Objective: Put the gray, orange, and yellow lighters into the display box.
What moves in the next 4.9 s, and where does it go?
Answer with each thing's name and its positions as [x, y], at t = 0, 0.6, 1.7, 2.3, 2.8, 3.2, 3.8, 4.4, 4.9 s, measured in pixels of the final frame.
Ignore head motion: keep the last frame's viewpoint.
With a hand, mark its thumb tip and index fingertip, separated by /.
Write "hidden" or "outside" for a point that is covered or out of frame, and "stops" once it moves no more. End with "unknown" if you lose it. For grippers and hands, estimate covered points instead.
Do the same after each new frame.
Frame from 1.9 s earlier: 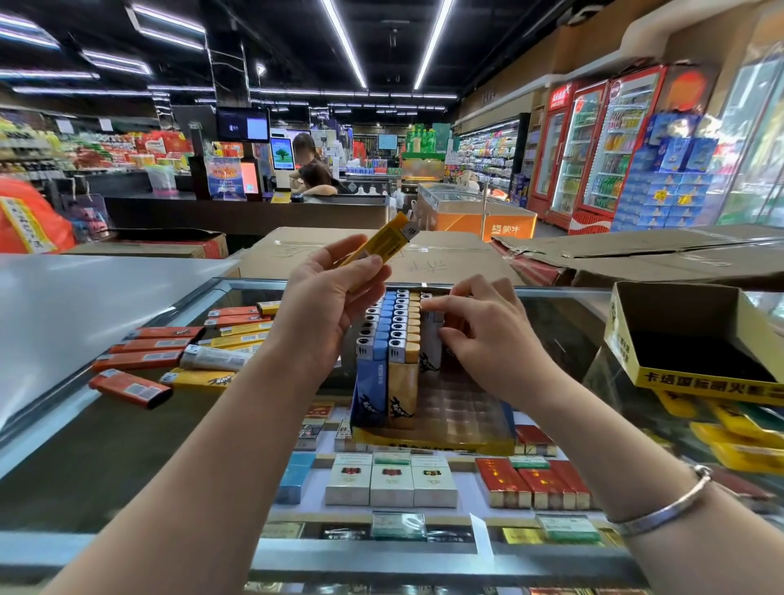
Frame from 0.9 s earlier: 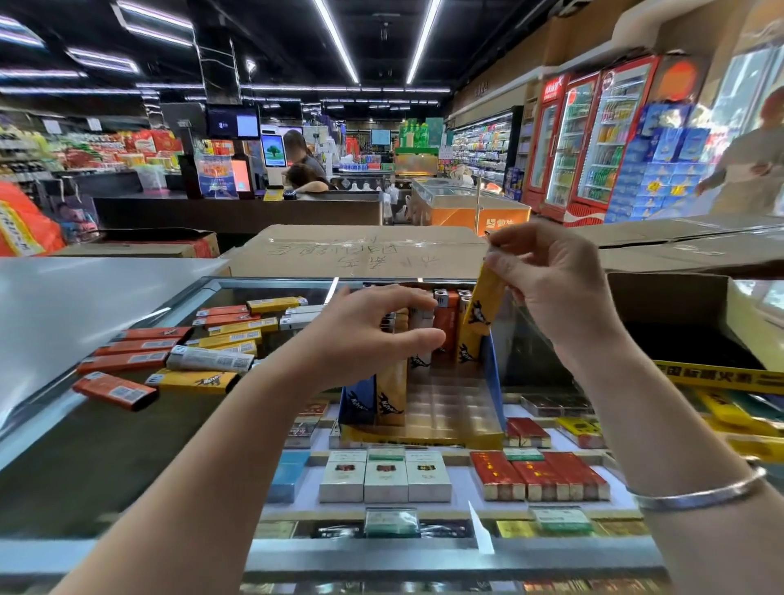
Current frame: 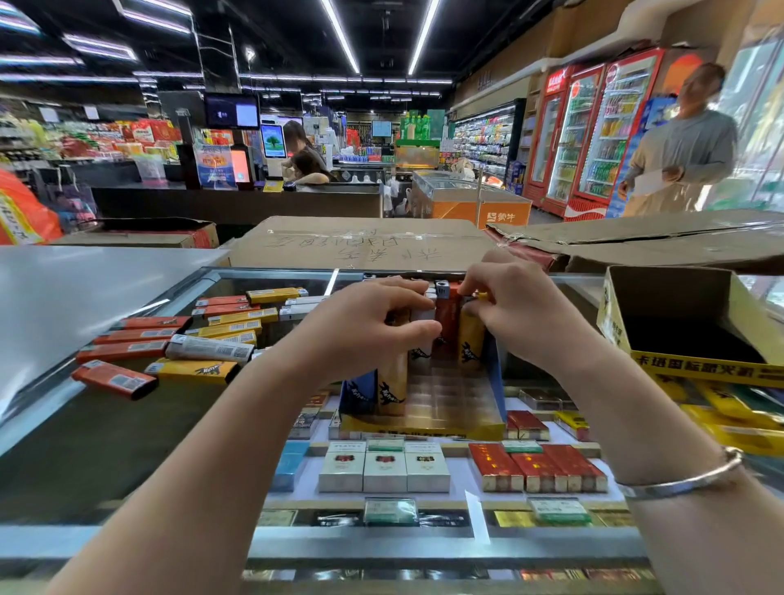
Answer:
orange lighter: [115, 379] [115, 379] [115, 379] [125, 390] [133, 399] [141, 407] [400, 239] [453, 257] [453, 296]
yellow lighter: [192, 369] [192, 369] hidden [214, 361] [139, 358] [182, 348] [375, 205] [392, 235] [396, 244]
gray lighter: [209, 350] [209, 350] [233, 357] [189, 365] [176, 354] [165, 345] [355, 212] [369, 245] [370, 263]
left hand: [442, 323]/[444, 298] [404, 252]/[407, 244] [222, 340]/[239, 338] [209, 368]/[203, 378] [137, 375]/[123, 379] [197, 369]/[186, 354] [411, 232]/[408, 189] [432, 250]/[423, 222] [411, 252]/[402, 248]
right hand: [463, 300]/[455, 292] [440, 317]/[441, 277] [432, 319]/[435, 276] [433, 321]/[437, 278] [432, 322]/[436, 277] [432, 320]/[436, 277] [440, 276]/[448, 248] [438, 277]/[451, 206] [456, 265]/[450, 243]

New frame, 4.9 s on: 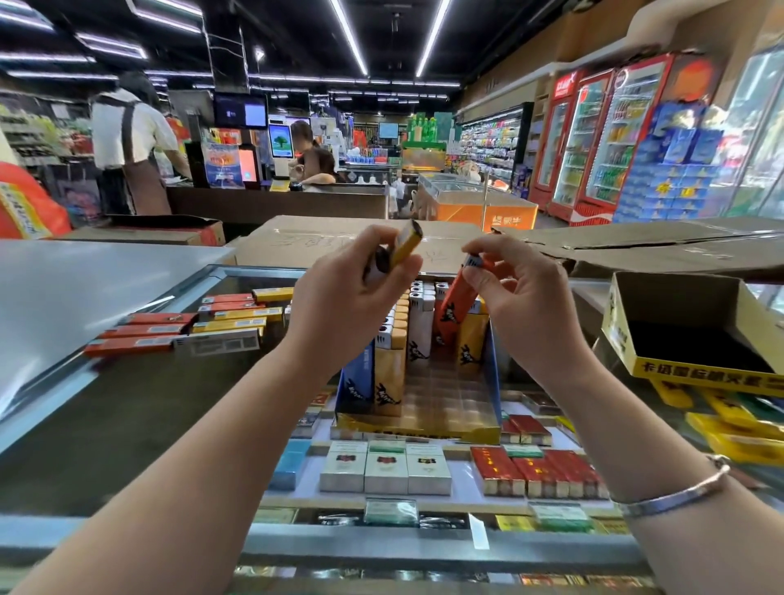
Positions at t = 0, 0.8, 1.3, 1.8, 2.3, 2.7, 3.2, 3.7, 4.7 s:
orange lighter: [458, 298] [441, 322] [441, 325] stops
yellow lighter: [403, 245] [408, 250] [407, 247] [430, 275] [439, 275] [470, 312] [473, 333] [472, 339] [469, 346]
gray lighter: [377, 264] [386, 273] [384, 270] [397, 278] [383, 258] [365, 250] [361, 249] [334, 232] [417, 253]
left hand: [418, 253]/[408, 249] [421, 257]/[418, 229] [419, 259]/[420, 221] [393, 272]/[427, 240] [445, 280]/[412, 239] [402, 228]/[402, 245] [394, 226]/[388, 254] [357, 205]/[357, 241] [401, 236]/[386, 228]
right hand: [462, 267]/[457, 246] [444, 298]/[438, 281] [448, 298]/[433, 282] [425, 296]/[420, 263] [429, 293]/[420, 258] [461, 277]/[465, 259] [458, 308]/[458, 296] [455, 314]/[460, 302] [446, 280]/[442, 239]

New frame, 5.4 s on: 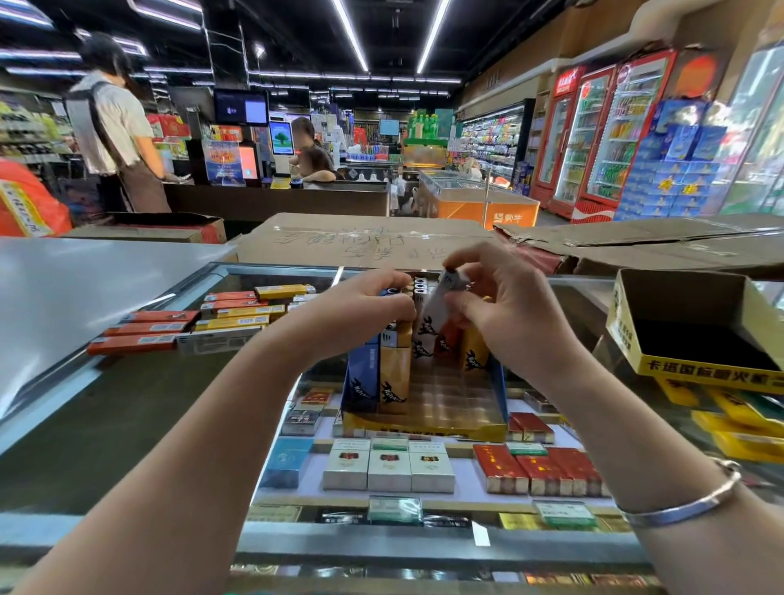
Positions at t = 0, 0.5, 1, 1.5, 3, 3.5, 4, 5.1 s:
gray lighter: [437, 305] [426, 328] stops
gray lighter: [218, 340] [218, 340] [218, 340] hidden [261, 314] [387, 222] [363, 240] [356, 256]
yellow lighter: [232, 321] [232, 321] [232, 321] hidden [279, 300] [423, 209] [423, 231] [482, 334]
yellow lighter: hidden hidden hidden hidden [269, 295] [385, 180] [376, 217] [387, 244]
left hand: [421, 305]/[423, 276] [423, 302]/[428, 287] [419, 298]/[430, 284] [276, 276]/[300, 254] [288, 325]/[283, 308] [435, 217]/[441, 194] [426, 226]/[429, 216] [393, 226]/[384, 234]
right hand: [445, 294]/[441, 269] [429, 311]/[420, 296] [434, 304]/[436, 273] [427, 315]/[426, 281] [428, 315]/[426, 282] [437, 271]/[434, 245] [423, 294]/[424, 266] [472, 312]/[464, 298]

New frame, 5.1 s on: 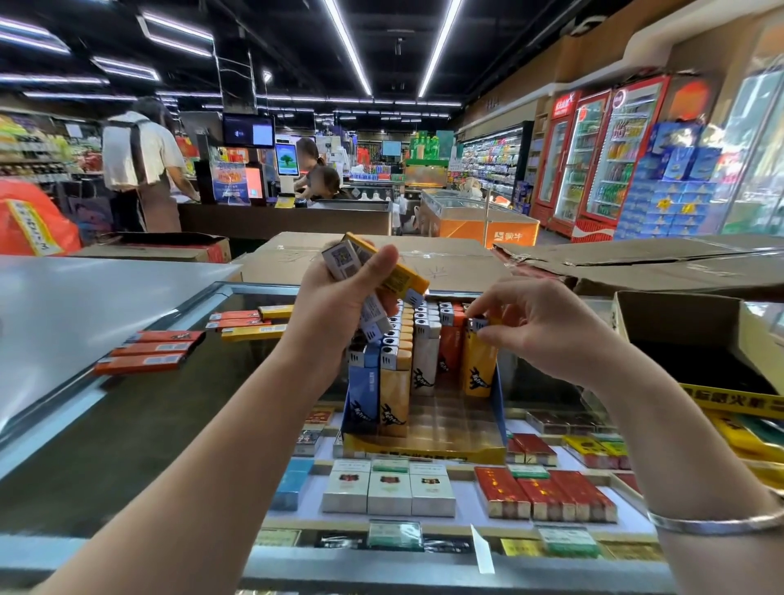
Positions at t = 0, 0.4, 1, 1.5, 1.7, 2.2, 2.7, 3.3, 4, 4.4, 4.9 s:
gray lighter: [356, 288] [356, 288] [358, 284] [373, 296] [372, 295] [366, 295] [366, 295] [379, 293] [424, 280] [464, 291] [427, 353]
yellow lighter: [387, 270] [394, 273] [406, 270] [437, 280] [459, 282] [480, 353] [481, 370] [478, 384] stops
left hand: [393, 253]/[385, 260] [385, 250]/[378, 257] [392, 245]/[396, 257] [403, 246]/[416, 262] [401, 249]/[415, 266] [387, 238]/[406, 264] [373, 229]/[400, 267] [386, 246]/[386, 266] [396, 246]/[401, 257] [411, 322]/[414, 289] [418, 325]/[424, 307]
right hand: [471, 334]/[462, 321] [463, 346]/[460, 335] [440, 322]/[431, 251] [428, 298]/[431, 285] [456, 278]/[480, 265] [470, 336]/[459, 317] [470, 352]/[471, 336] [458, 329]/[463, 316] [435, 294]/[430, 269] [472, 271]/[475, 241] [424, 335]/[418, 310]

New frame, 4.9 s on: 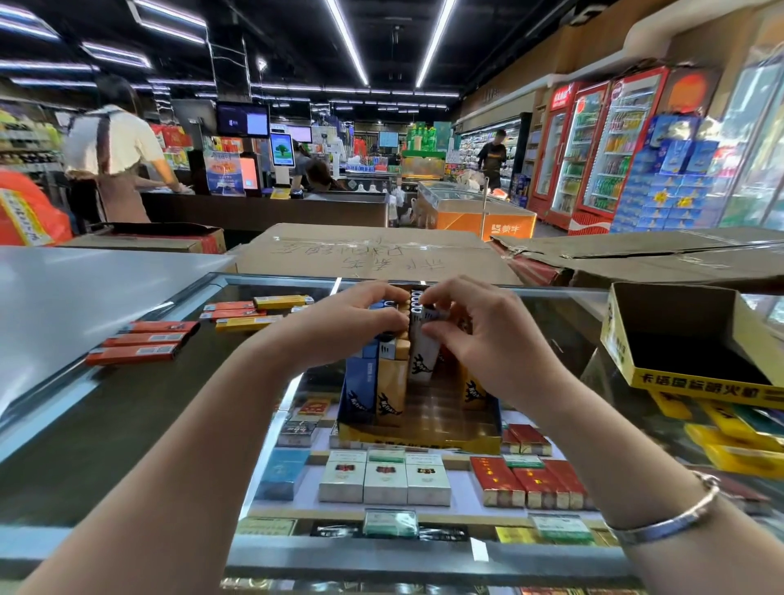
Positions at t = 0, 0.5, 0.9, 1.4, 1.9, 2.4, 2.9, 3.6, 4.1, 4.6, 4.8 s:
yellow lighter: [247, 323] [247, 323] [247, 323] [247, 323] [247, 323] [247, 323] [255, 331] [265, 340] [381, 255] [428, 273] [469, 239]
gray lighter: hidden hidden hidden [327, 320] [343, 327] [332, 315] [292, 287] [272, 322] [345, 244] [381, 253] [371, 245]
gray lighter: hidden hidden hidden [335, 310] [335, 310] [311, 294] [287, 278] [268, 313] [333, 232] [365, 239] [354, 235]
left hand: [415, 315]/[421, 297] [415, 315]/[419, 303] [386, 269]/[394, 272] [317, 328]/[319, 308] [333, 328]/[330, 295] [327, 325]/[329, 294] [295, 306]/[280, 280] [284, 334]/[263, 331] [389, 256]/[380, 217] [422, 243]/[407, 236] [408, 237]/[393, 230]
right hand: [421, 325]/[415, 300] [418, 338]/[417, 317] [435, 305]/[431, 286] [433, 307]/[427, 305] [435, 307]/[426, 307] [434, 306]/[426, 305] [434, 307]/[427, 307] [434, 307]/[427, 305] [436, 292]/[433, 259] [415, 296]/[415, 261] [496, 237]/[491, 237]

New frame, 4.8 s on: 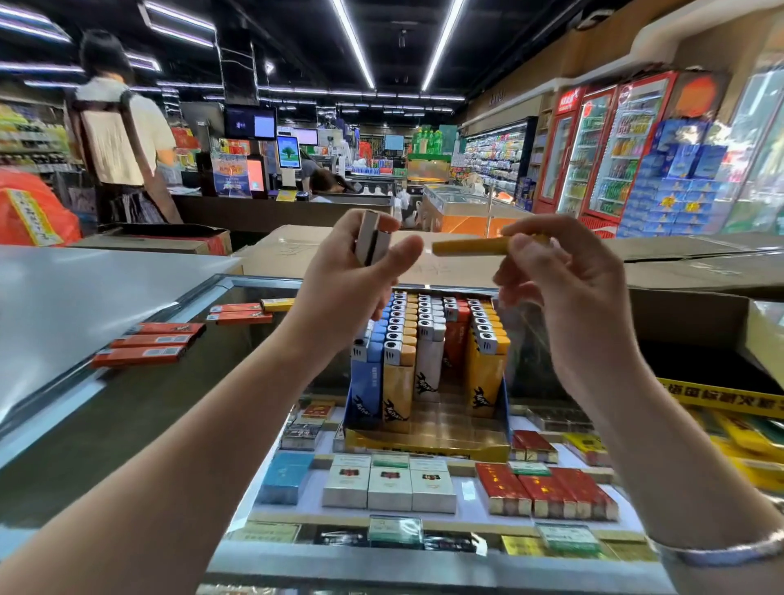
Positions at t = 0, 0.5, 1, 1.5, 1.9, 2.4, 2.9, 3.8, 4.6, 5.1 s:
yellow lighter: [484, 245] [491, 342] [491, 384] [489, 391] stops
gray lighter: [380, 249] [386, 262] [395, 268] [383, 268] [406, 259] [455, 263] [467, 271] [434, 366] [428, 370] [428, 370]
gray lighter: [365, 239] [376, 254] [388, 259] [347, 220] [346, 221] [371, 236] [387, 255] [393, 286] [362, 254] [422, 276]
left hand: [417, 242]/[403, 234] [426, 260]/[400, 245] [433, 270]/[407, 253] [400, 210]/[392, 224] [411, 235]/[392, 232] [417, 250]/[415, 250] [426, 265]/[431, 263] [415, 297]/[414, 308] [380, 220]/[380, 229] [416, 241]/[407, 255]
right hand: [508, 242]/[503, 242] [484, 331]/[479, 304] [470, 367]/[475, 353] [420, 336]/[421, 305] [425, 306]/[435, 271] [498, 270]/[496, 244] [499, 270]/[502, 249] [441, 345]/[412, 332] [433, 315]/[422, 283] [430, 302]/[433, 280]

